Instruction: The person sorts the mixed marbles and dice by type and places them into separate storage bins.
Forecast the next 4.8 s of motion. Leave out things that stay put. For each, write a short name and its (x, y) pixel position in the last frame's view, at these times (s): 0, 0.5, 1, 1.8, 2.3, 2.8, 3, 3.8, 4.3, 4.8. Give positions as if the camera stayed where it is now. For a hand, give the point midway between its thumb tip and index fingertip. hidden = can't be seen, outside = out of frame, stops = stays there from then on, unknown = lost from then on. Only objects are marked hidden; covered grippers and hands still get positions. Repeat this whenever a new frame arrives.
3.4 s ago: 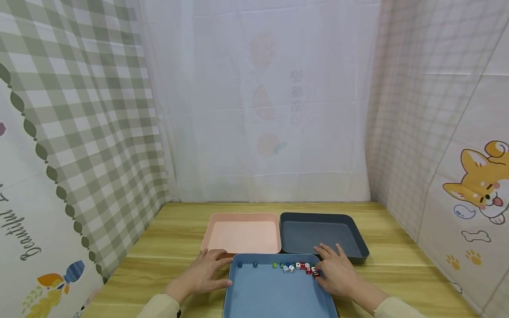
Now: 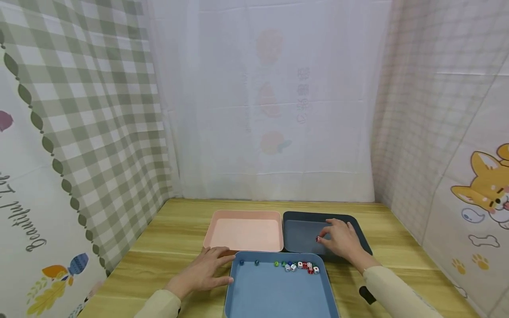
red die: (318, 238) (318, 237) (312, 236) (307, 235) stops
right hand: (325, 244) (325, 243) (320, 240) (315, 237) (319, 235) (322, 236) (321, 238) (317, 252) (318, 270) (318, 275)

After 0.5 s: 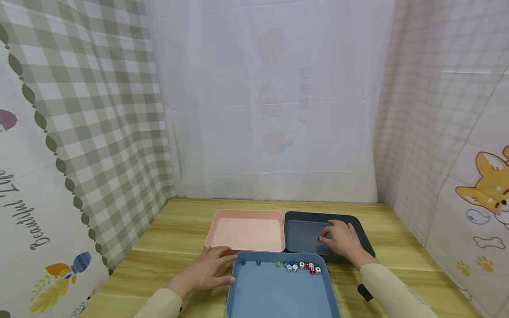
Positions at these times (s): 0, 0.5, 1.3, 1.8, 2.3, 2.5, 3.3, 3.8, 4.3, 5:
red die: (320, 238) (313, 236) (309, 235) stops
right hand: (327, 244) (321, 241) (317, 237) (321, 235) (324, 237) (323, 239) (319, 253) (320, 271) (320, 275) (319, 279)

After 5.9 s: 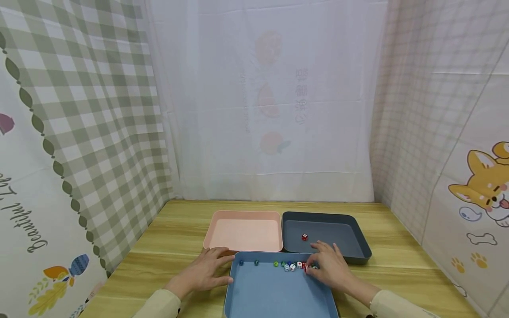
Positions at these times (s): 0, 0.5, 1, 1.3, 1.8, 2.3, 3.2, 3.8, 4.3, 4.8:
red die: (306, 268) (307, 260) (310, 249) (317, 241) (324, 236) (323, 233) (314, 235) (310, 238) stops
right hand: (314, 274) (314, 265) (318, 254) (324, 247) (330, 240) (330, 236) (320, 238) (321, 236) (322, 238) (318, 241)

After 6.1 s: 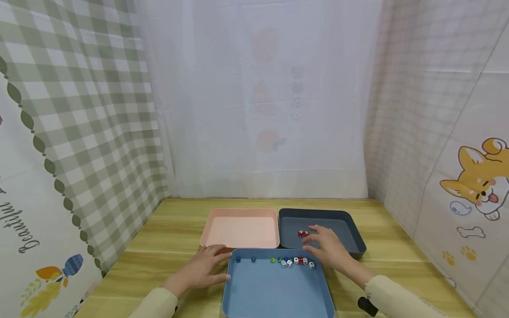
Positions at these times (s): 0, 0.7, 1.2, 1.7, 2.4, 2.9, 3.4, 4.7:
white die: (311, 264) (311, 264) (311, 264) (311, 264) (309, 264) (306, 261) (306, 252) (320, 235)
right hand: (310, 249) (316, 268) (317, 268) (317, 272) (316, 273) (313, 267) (313, 257) (327, 238)

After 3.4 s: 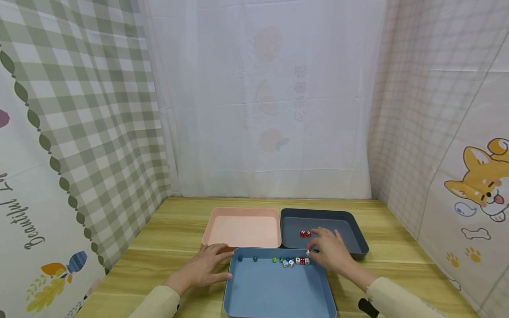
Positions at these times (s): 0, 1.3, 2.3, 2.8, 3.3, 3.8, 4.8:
white die: (308, 252) (322, 235) (313, 235) stops
right hand: (315, 257) (329, 238) (321, 233) (323, 231) (322, 234) (321, 243) (324, 265)

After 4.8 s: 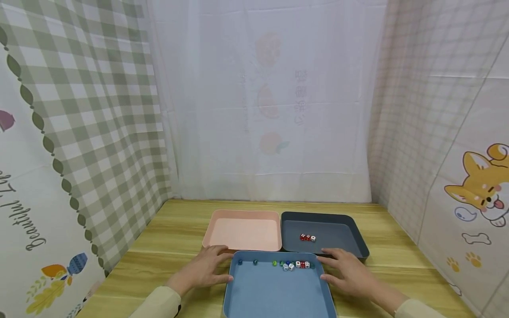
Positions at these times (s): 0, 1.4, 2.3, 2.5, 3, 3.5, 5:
dark teal marble: (239, 262) (239, 262) (240, 262) (241, 261) (240, 261) (238, 262) (241, 247)
left hand: (237, 269) (246, 263) (245, 266) (246, 266) (245, 266) (242, 268) (247, 250)

